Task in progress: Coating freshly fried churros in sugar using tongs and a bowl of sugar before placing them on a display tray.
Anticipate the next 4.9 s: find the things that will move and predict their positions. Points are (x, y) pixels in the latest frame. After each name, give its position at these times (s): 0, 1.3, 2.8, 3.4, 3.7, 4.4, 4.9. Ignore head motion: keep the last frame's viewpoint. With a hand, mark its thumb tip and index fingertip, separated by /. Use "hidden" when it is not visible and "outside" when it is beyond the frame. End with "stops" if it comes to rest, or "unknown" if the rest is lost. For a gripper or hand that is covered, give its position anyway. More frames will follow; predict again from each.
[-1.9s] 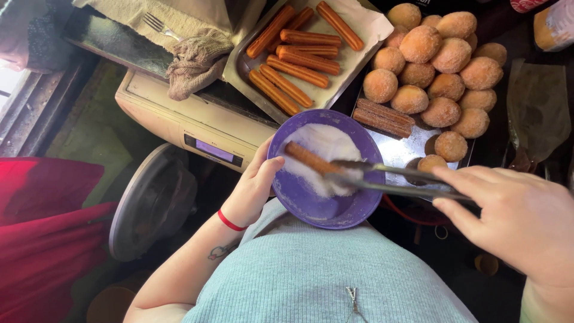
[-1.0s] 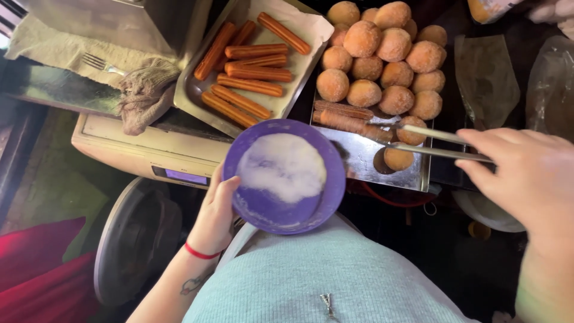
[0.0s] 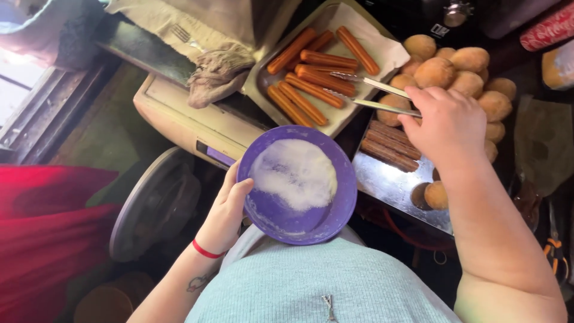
purple bowl of sugar: (297, 185) (328, 179) (331, 184) (302, 185) (288, 184) (299, 175) (319, 174)
metal tongs: (381, 96) (405, 185) (486, 194) (449, 185) (400, 118) (406, 159) (410, 201)
ridged golden churro: (326, 81) (332, 162) (412, 147) (394, 164) stops
ridged golden churro: (315, 91) (315, 91) (315, 91) (315, 91) (315, 91) (331, 120) (325, 160)
left hand: (248, 178)/(255, 155) (285, 167)/(292, 144) (288, 174)/(292, 151) (258, 178)/(265, 153) (242, 179)/(248, 154) (250, 165)/(258, 143) (270, 160)/(281, 141)
right hand: (404, 117)/(408, 92) (437, 204)/(438, 172) (515, 217)/(526, 190) (472, 206)/(477, 184) (423, 143)/(431, 112) (436, 180)/(449, 151) (430, 233)/(440, 197)

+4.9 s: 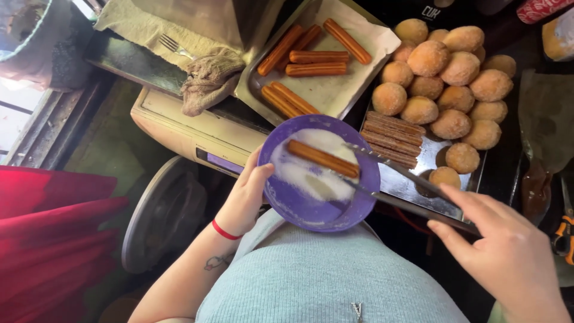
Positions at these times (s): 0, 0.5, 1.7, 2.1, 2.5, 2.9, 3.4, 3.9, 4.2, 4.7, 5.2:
purple bowl of sugar: (318, 173) (325, 168) (342, 181) (343, 184) (344, 186) (326, 183) (293, 179) (285, 188) (272, 184) (276, 169) (297, 166)
metal tongs: (413, 193) (430, 185) (422, 193) (432, 193) (425, 195) (481, 196) (458, 193) (377, 131) (347, 118) (383, 116) (397, 156)
ridged golden churro: (323, 159) (334, 160) (350, 163) (348, 170) (352, 166) (399, 153) (384, 168) (388, 163) stops
ridged golden churro: (294, 99) (294, 99) (294, 99) (294, 99) (294, 99) (294, 99) (294, 99) (294, 99) (294, 99) (312, 85) (303, 145)
left hand: (267, 164)/(277, 143) (274, 163)/(283, 144) (294, 171)/(301, 149) (295, 172)/(303, 150) (297, 173)/(305, 152) (282, 176)/(285, 155) (244, 177)/(255, 156) (234, 181)/(242, 159) (220, 178)/(225, 152) (223, 161)/(233, 140) (245, 157)/(256, 138)
right hand: (436, 224)/(443, 187) (465, 214)/(474, 179) (452, 213)/(457, 187) (463, 217)/(470, 185) (459, 214)/(464, 191) (518, 223)/(525, 195) (481, 216)/(482, 188) (402, 157)/(409, 128) (367, 137)/(374, 118) (409, 143)/(416, 117) (421, 180)/(425, 149)

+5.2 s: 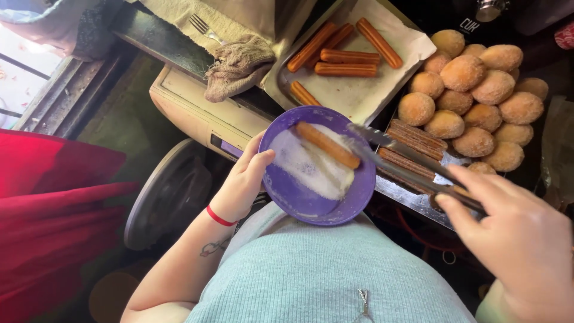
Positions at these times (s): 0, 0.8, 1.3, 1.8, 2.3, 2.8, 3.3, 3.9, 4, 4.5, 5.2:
purple bowl of sugar: (317, 166) (338, 166) (340, 172) (342, 173) (351, 179) (311, 158) (311, 141) (320, 129) (328, 134) (327, 138) (332, 137)
metal tongs: (422, 168) (411, 185) (411, 197) (406, 204) (428, 201) (487, 221) (493, 236) (501, 231) (497, 227) (492, 233) (457, 198)
ridged golden churro: (327, 145) (342, 159) (348, 159) (335, 178) (363, 161) (414, 176) (394, 186) stops
round sugared doughnut: (459, 194) (459, 194) (459, 194) (459, 194) (459, 194) (459, 194) (459, 194) (448, 184) (448, 182) (449, 187) (408, 149)
left hand: (268, 151)/(279, 132) (290, 156)/(296, 134) (294, 160)/(300, 138) (297, 162)/(304, 140) (307, 164)/(312, 141) (265, 154)/(274, 137) (266, 139)/(271, 108) (273, 125)/(280, 99) (282, 129)/(287, 101) (282, 132)/(286, 101) (286, 131)/(289, 100)
right hand: (444, 196)/(451, 165) (441, 211)/(445, 186) (441, 220)/(449, 192) (439, 231)/(445, 199) (455, 224)/(463, 197) (516, 249)/(525, 219) (509, 266)/(526, 233) (521, 271)/(541, 253) (517, 268)/(540, 247) (507, 268)/(529, 248) (470, 232)/(495, 207)

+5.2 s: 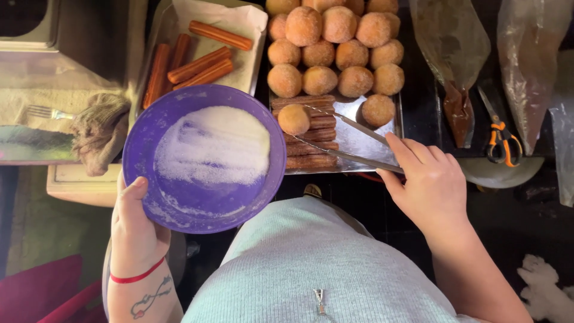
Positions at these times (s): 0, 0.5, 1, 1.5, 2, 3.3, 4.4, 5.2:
purple bowl of sugar: (205, 159) (205, 151) (196, 158) (194, 162) (169, 167) (153, 195) (208, 175) (226, 179)
metal tongs: (359, 145) (424, 147) (404, 147) (371, 138) (382, 133) (279, 92) (282, 171) (307, 159)
ridged golden churro: hidden hidden hidden hidden hidden (179, 82) (200, 180) (224, 158)
round sugared doughnut: (378, 110) (378, 110) (354, 118) (328, 109) stops
left hand: (140, 185)/(141, 148) (142, 176)/(144, 138) (133, 187)/(133, 148) (129, 194)/(125, 157) (105, 204)/(103, 166) (83, 224)/(97, 187) (151, 199)/(152, 166) (171, 196)/(177, 167)
right hand: (385, 170)/(391, 137) (435, 176)/(455, 147) (425, 175)/(435, 150) (388, 166)/(395, 148) (401, 162)/(405, 141) (313, 119)/(309, 88) (314, 181)/(303, 153) (342, 172)/(335, 139)

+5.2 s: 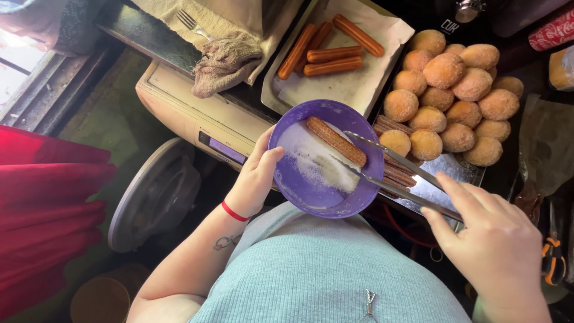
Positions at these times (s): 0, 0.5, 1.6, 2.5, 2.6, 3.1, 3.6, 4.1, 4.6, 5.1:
purple bowl of sugar: (326, 159) (333, 163) (370, 173) (313, 160) (307, 158) (302, 144) (325, 145) (338, 162) (342, 166) (343, 164)
metal tongs: (404, 179) (422, 184) (517, 215) (410, 81) (401, 77) (435, 96) (415, 164) (401, 180) (407, 181) (421, 182)
ridged golden churro: (335, 141) (338, 148) (449, 174) (462, 170) stops
ridged golden churro: (334, 66) (334, 66) (334, 66) (334, 66) (334, 66) (358, 70) (330, 128) (330, 152) (341, 148) (346, 148)
left hand: (277, 148)/(285, 126) (285, 150)/(294, 127) (332, 151)/(341, 137) (264, 147)/(270, 125) (257, 145)/(263, 123) (243, 132)/(255, 105) (268, 135)/(276, 113) (286, 145)/(294, 125) (295, 147)/(304, 126) (296, 145)/(304, 126)
right hand: (432, 207)/(445, 176) (444, 213)/(456, 185) (539, 239)/(550, 219) (438, 102)/(443, 76) (428, 91)/(429, 67) (462, 114)/(473, 89) (442, 197)/(452, 164) (435, 204)/(443, 179) (442, 200)/(449, 176) (453, 208)/(463, 182)

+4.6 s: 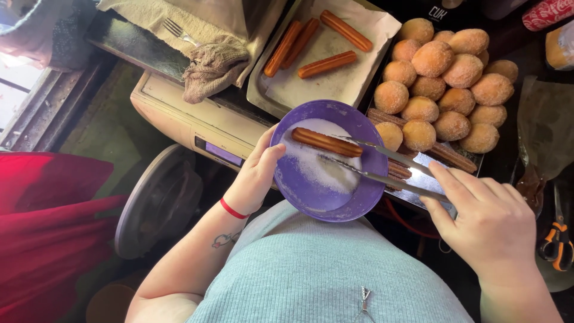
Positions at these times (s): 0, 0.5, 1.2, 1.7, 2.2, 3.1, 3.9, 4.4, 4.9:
purple bowl of sugar: (328, 161) (329, 158) (338, 161) (360, 170) (344, 147) (291, 162) (274, 149) (316, 150) (329, 158)
metal tongs: (395, 171) (409, 172) (414, 183) (436, 189) (520, 217) (404, 78) (391, 137) (382, 181) (414, 168)
ridged golden churro: (327, 143) (333, 142) (334, 153) (370, 150) (451, 177) (447, 166) stops
ridged golden churro: (327, 65) (327, 65) (327, 65) (327, 65) (327, 65) (327, 65) (312, 115) (300, 157) (336, 135)
left hand: (279, 144)/(288, 123) (280, 142)/(289, 123) (290, 142)/(300, 123) (315, 144)/(324, 126) (300, 137)/(306, 115) (237, 152)/(250, 129) (211, 142)/(225, 111) (262, 139)/(272, 118) (278, 142)/(288, 122)
right hand: (431, 188)/(436, 163) (442, 195)/(451, 168) (450, 203)/(457, 176) (471, 213)/(482, 190) (548, 243)/(557, 221) (432, 97)/(435, 68) unknown

